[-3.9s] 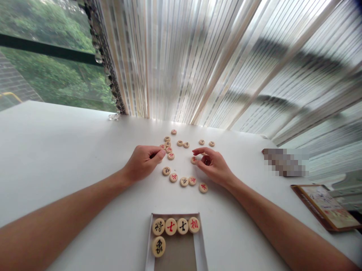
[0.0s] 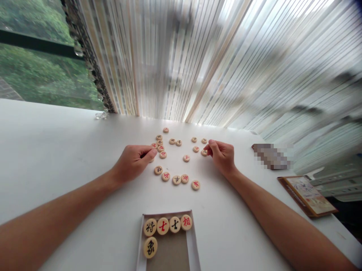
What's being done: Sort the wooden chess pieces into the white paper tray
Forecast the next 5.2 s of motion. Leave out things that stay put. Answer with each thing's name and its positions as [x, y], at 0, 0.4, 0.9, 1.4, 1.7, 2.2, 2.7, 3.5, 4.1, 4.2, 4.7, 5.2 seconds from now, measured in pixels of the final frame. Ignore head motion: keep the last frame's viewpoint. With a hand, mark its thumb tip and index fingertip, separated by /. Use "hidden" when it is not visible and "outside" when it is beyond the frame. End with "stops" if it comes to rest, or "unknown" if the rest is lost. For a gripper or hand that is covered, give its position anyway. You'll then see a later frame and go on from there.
right hand: [210, 140]/[203, 151] [210, 139]/[204, 150] [209, 140]/[204, 150] [209, 139]/[204, 151] [210, 139]/[204, 150] [210, 139]/[205, 151] [209, 139]/[205, 151] [187, 184]/[185, 178] [191, 191]/[186, 178] [195, 192]/[189, 177] [200, 191]/[197, 186] [198, 190]/[199, 185]

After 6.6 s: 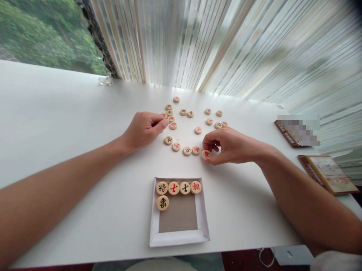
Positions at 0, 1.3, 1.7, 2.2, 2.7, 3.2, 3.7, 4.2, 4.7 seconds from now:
wooden chess piece with red horse character: [209, 122] [209, 122] [209, 122] [209, 122] [209, 122] [208, 120] [190, 138] [193, 150] [194, 149]
left hand: [167, 121]/[155, 133] [167, 120]/[154, 133] [166, 119]/[153, 131] [167, 121]/[155, 133] [167, 119]/[155, 132] [166, 120]/[155, 132] [187, 134]/[182, 138] [194, 150]/[194, 151] [198, 152]/[195, 152]
right hand: [208, 159]/[210, 155] [209, 129]/[216, 129] [228, 106]/[226, 110] [213, 115]/[213, 112] [221, 104]/[219, 105] [206, 122]/[207, 123] [185, 148]/[185, 133] [190, 160]/[192, 149] [193, 155]/[193, 147]

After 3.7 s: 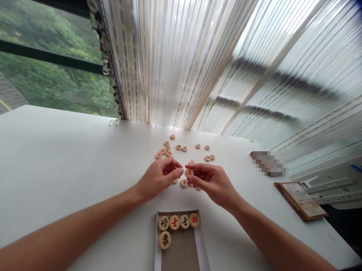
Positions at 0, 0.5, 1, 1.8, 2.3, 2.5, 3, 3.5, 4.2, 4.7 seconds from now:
wooden chess piece with red horse character: [188, 172] [190, 183] [191, 183] [192, 181] [192, 185] [192, 183] [192, 186] [191, 183] [191, 183] [191, 186]
left hand: [185, 170]/[181, 172] [192, 183]/[191, 183] [195, 184]/[192, 184] [195, 187]/[196, 180] [194, 191]/[198, 185] [193, 188]/[195, 180] [193, 192]/[198, 185] [192, 186]/[192, 181] [194, 186]/[192, 179] [193, 192]/[196, 179]
right hand: [185, 181]/[184, 168] [189, 192]/[190, 181] [192, 187]/[191, 180] [191, 190]/[191, 178] [191, 186]/[192, 185] [192, 187]/[190, 180] [192, 190]/[193, 186] [191, 192]/[192, 176] [190, 192]/[191, 177] [191, 184]/[191, 195]

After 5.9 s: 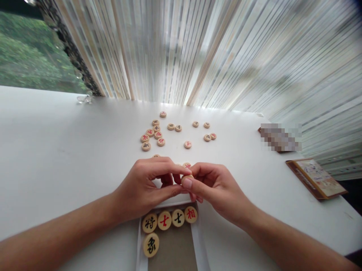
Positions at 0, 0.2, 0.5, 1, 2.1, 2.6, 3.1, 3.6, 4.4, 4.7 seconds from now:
wooden chess piece with red horse character: [187, 180] [186, 181] [186, 178] [184, 178] [169, 246] [167, 240] [167, 239] stops
left hand: [185, 186]/[193, 177] [185, 188]/[194, 178] [184, 186]/[191, 174] [178, 178]/[185, 180] [168, 167]/[177, 168] [168, 168]/[178, 168] [168, 168]/[178, 168] [168, 163]/[174, 161] [134, 127]/[140, 131] [139, 132]/[142, 132]
right hand: [178, 188]/[186, 187] [178, 187]/[186, 189] [179, 187]/[181, 183] [180, 190]/[179, 177] [170, 255]/[165, 259] [167, 252]/[164, 253] [168, 254]/[165, 254] [182, 224]/[182, 233] [216, 134]/[214, 139] [208, 139]/[208, 146]

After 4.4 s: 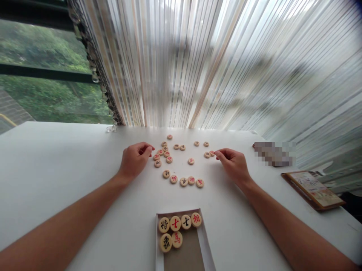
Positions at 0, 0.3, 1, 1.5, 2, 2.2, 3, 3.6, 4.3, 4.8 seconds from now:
wooden chess piece with red horse character: [191, 161] [191, 161] [191, 161] [191, 161] [197, 163] [198, 166] [189, 166] [177, 165] stops
left hand: [150, 148]/[153, 151] [153, 152]/[155, 151] [152, 154]/[156, 150] [153, 153]/[156, 150] [153, 153]/[156, 150] [153, 153]/[156, 150] [177, 168]/[177, 164] [179, 166]/[181, 163] [179, 168]/[183, 164] [179, 169]/[180, 160]
right hand: [215, 151]/[214, 155] [208, 156]/[209, 162] [205, 161]/[205, 165] [204, 161]/[198, 158] [197, 167]/[193, 164] [198, 169]/[195, 166] [189, 166]/[189, 161] [177, 166]/[178, 163] [180, 166]/[179, 163] [178, 170]/[177, 160]

